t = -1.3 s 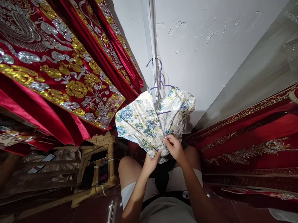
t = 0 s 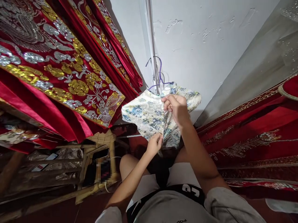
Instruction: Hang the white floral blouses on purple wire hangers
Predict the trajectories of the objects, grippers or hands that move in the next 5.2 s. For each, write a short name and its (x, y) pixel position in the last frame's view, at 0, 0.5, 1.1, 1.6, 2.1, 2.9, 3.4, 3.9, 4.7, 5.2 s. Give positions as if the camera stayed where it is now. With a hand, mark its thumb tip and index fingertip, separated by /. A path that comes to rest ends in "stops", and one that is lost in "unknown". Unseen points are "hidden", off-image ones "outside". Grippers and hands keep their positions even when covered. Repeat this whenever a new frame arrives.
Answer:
white floral blouse: (158, 116) (161, 116) (163, 124) (163, 144) (157, 131) (169, 118) (168, 121) (163, 121) (145, 152) (149, 124)
left hand: (163, 137)/(164, 140) (151, 96)/(152, 98) (134, 121)/(136, 124) (161, 131)/(165, 126) (140, 135)/(136, 141) (140, 101)/(144, 100) (135, 95)/(135, 94) (136, 94)/(136, 99) unknown
right hand: (165, 97)/(163, 103) (163, 107)/(162, 114) (166, 136)/(167, 142) (160, 141)/(158, 138) (169, 109)/(166, 108) (193, 99)/(195, 92) (196, 102)/(199, 105) (200, 94)/(185, 102) (174, 154)/(157, 138) (174, 137)/(166, 138)

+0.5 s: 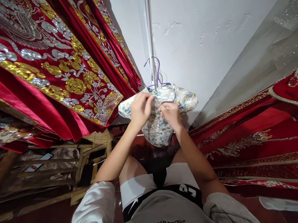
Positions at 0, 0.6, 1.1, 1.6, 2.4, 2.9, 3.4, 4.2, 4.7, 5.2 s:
white floral blouse: (158, 115) (160, 124) (160, 143) (154, 131) (167, 117) (166, 121) (161, 120) (142, 150) (147, 123) (151, 122)
purple wire hanger: (158, 87) (158, 87) (158, 87) (158, 87) (158, 87) (158, 87) (158, 87) hidden hidden (154, 95)
left hand: (149, 95)/(150, 97) (132, 120)/(134, 123) (158, 130)/(162, 126) (138, 135)/(134, 140) (138, 100)/(142, 99) (133, 95)/(133, 93) (135, 93)/(134, 98) unknown
right hand: (161, 107)/(160, 113) (164, 135)/(165, 142) (157, 140)/(155, 137) (167, 108)/(164, 108) (190, 99)/(192, 93) (193, 102)/(196, 105) (197, 94)/(182, 102) (171, 152)/(154, 136) (172, 136)/(164, 137) (154, 140)/(156, 146)

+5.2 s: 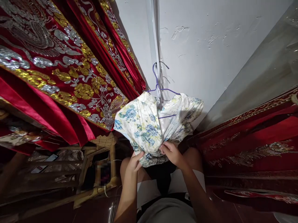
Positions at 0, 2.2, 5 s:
white floral blouse: (156, 127) (171, 123) (154, 142)
purple wire hanger: (159, 99) (159, 99) (133, 118)
left hand: (142, 149)/(143, 143) (156, 125)/(157, 126) (129, 93)/(133, 98)
right hand: (159, 145)/(161, 152) (168, 136)/(172, 142) (177, 145)/(161, 135)

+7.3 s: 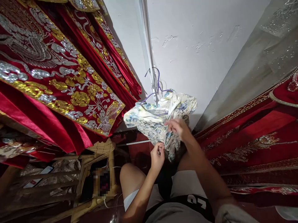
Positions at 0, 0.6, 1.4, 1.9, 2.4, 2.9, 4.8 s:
white floral blouse: (160, 120) (163, 124) (165, 128) (160, 150) (154, 141) (159, 130) (134, 167)
left hand: (163, 146)/(164, 146) (159, 109)/(160, 106) (141, 125)/(141, 128) (160, 134)/(165, 130) (138, 144)/(132, 145) (137, 113)/(139, 112) unknown
right hand: (166, 122)/(164, 127) (165, 109)/(161, 114) (170, 142)/(171, 149) (164, 140)/(153, 140) (162, 112)/(159, 110) (174, 124)/(171, 118) (172, 163)/(162, 128)

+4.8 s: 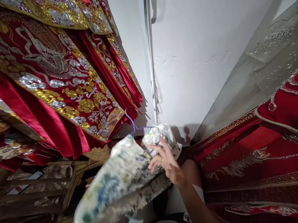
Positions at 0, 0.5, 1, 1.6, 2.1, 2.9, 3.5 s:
white floral blouse: (129, 173) (145, 140) (148, 136) (158, 129) (158, 128) (150, 128) (161, 153)
right hand: (167, 172)/(160, 137) (170, 160)/(162, 156) (157, 153)/(158, 163) (155, 153)/(155, 159) (158, 109)/(156, 116) (157, 139)/(156, 144) (162, 134)/(153, 144)

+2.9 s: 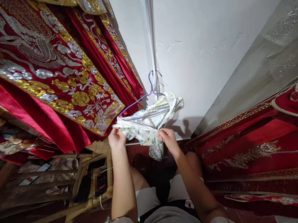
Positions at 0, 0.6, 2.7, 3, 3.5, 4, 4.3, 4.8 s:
white floral blouse: (153, 123) (164, 148) (167, 129) (165, 123) (129, 164) (155, 133) (152, 126) (155, 121)
purple wire hanger: (150, 103) (150, 103) (154, 100) (147, 90) (118, 126) (165, 104) (153, 100) (166, 94)
left hand: (116, 123)/(117, 124) (163, 132)/(164, 134) (132, 111)/(130, 107) (132, 95)/(135, 97) (137, 116)/(131, 116) (146, 120)/(150, 117) (143, 137)/(144, 132) (151, 140)/(149, 137)
right hand: (160, 133)/(159, 139) (165, 128)/(156, 139) (190, 106)/(183, 105) (195, 94)/(186, 91) (157, 139)/(154, 113) (184, 118)/(186, 100) (175, 112)/(176, 93) (180, 110)/(187, 92)

